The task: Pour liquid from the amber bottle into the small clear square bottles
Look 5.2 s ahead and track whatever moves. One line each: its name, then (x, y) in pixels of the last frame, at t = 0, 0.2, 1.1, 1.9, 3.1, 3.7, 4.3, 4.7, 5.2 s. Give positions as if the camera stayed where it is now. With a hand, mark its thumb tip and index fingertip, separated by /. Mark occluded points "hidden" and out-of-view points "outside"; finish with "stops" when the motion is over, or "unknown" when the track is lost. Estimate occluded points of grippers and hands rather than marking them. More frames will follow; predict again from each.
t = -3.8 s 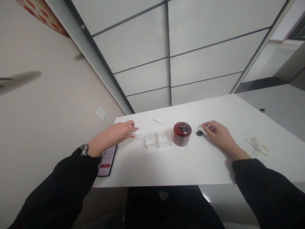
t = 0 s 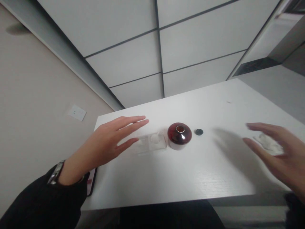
black bottle cap: (199, 132) (199, 132) (177, 135) (181, 136) (180, 133) stops
crumpled white tissue: (269, 144) (269, 144) (269, 144) (269, 144) (259, 141) hidden hidden hidden hidden
left hand: (136, 139)/(147, 123) (126, 152)/(132, 139) (126, 153)/(126, 142) (131, 155)/(132, 145) (131, 154)/(132, 144) (133, 156)/(135, 147) (129, 154)/(131, 147) (130, 153)/(133, 148) (130, 149)/(128, 144)
right hand: (240, 140)/(242, 126) (202, 139)/(200, 126) (178, 135)/(176, 130) (177, 135)/(176, 129) (259, 161)/(251, 143) (183, 182)/(182, 158) (212, 186)/(207, 162) (218, 178)/(222, 154) (134, 227)/(130, 188)

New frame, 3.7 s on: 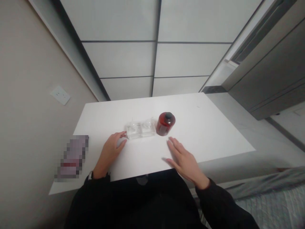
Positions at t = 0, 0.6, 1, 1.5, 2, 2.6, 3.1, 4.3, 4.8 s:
left hand: (124, 140)/(126, 134) (121, 137)/(123, 133) (122, 137)/(124, 135) (122, 134)/(119, 131) (119, 136)/(121, 132) (111, 133)/(114, 130) (114, 134)/(116, 131) stops
right hand: (166, 159)/(166, 141) (185, 159)/(182, 143) (189, 155)/(192, 138) (122, 198)/(120, 166) (197, 157)/(204, 139) (151, 185)/(151, 156) (173, 160)/(184, 139) (133, 180)/(140, 147) (190, 154)/(198, 136)

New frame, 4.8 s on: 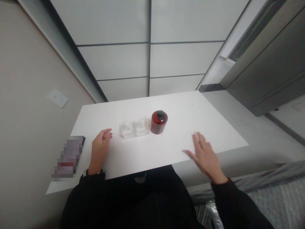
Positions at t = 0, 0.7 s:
right hand: (184, 151)/(192, 134) (110, 192)/(117, 156)

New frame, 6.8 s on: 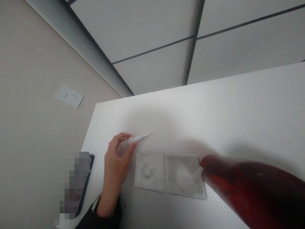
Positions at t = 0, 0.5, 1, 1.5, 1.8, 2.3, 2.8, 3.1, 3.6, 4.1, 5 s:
white dropper: (135, 139) (141, 142) stops
white dropper: (188, 179) (188, 179) (174, 166) (166, 162) (169, 159) (166, 158) (158, 160) (149, 162) (140, 158) (143, 156) (143, 155)
left hand: (134, 142)/(130, 138) (130, 150)/(130, 136) (191, 186)/(185, 160) (186, 195)/(187, 166) (185, 182)/(193, 166) (181, 180)/(190, 164) (174, 184)/(180, 163) (168, 190)/(164, 160) (147, 178)/(141, 152) (144, 170)/(138, 142) (137, 167)/(143, 157)

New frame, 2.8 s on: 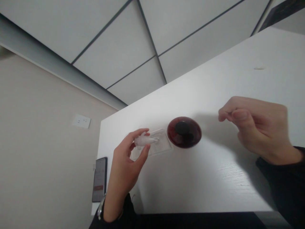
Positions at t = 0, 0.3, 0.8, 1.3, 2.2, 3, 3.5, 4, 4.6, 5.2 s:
white dropper: (144, 140) (136, 140) (133, 142) (136, 142) (134, 141) (136, 142) (138, 138) (137, 136) (144, 118) hidden
left hand: (147, 143)/(148, 131) (139, 142)/(135, 130) (132, 143)/(129, 134) (132, 141)/(128, 131) (126, 139)/(132, 138) (129, 145)/(134, 141) (135, 142)/(142, 139) (134, 136)/(138, 133) (147, 121)/(149, 118) (177, 137)/(194, 124)
right hand: (234, 111)/(222, 124) (232, 111)/(221, 124) (231, 113)/(222, 124) (231, 113)/(221, 123) (231, 114)/(220, 123) (230, 112)/(222, 123) (228, 112)/(220, 124) (233, 112)/(222, 124) (230, 112)/(221, 125) (188, 160)/(175, 114)

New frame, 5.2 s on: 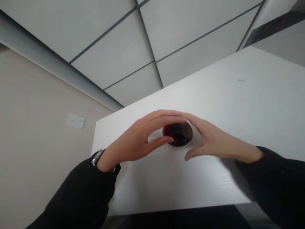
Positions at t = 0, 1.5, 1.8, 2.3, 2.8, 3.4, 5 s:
amber bottle: (178, 133) (180, 135) (180, 133) (181, 132) (186, 151) (190, 181) (173, 177)
black bottle cap: (177, 130) (181, 111) (161, 99) (169, 112) (171, 117) stops
left hand: (170, 135)/(185, 124) (190, 113)/(174, 111) (166, 106)/(166, 99) (176, 118)/(175, 113) (143, 127)/(143, 111) (145, 158)/(134, 139) unknown
right hand: (179, 158)/(169, 116) (179, 146)/(168, 122) (180, 148)/(167, 121) (182, 150)/(167, 122) (192, 180)/(172, 142) (202, 206)/(168, 167) (186, 200)/(154, 157)

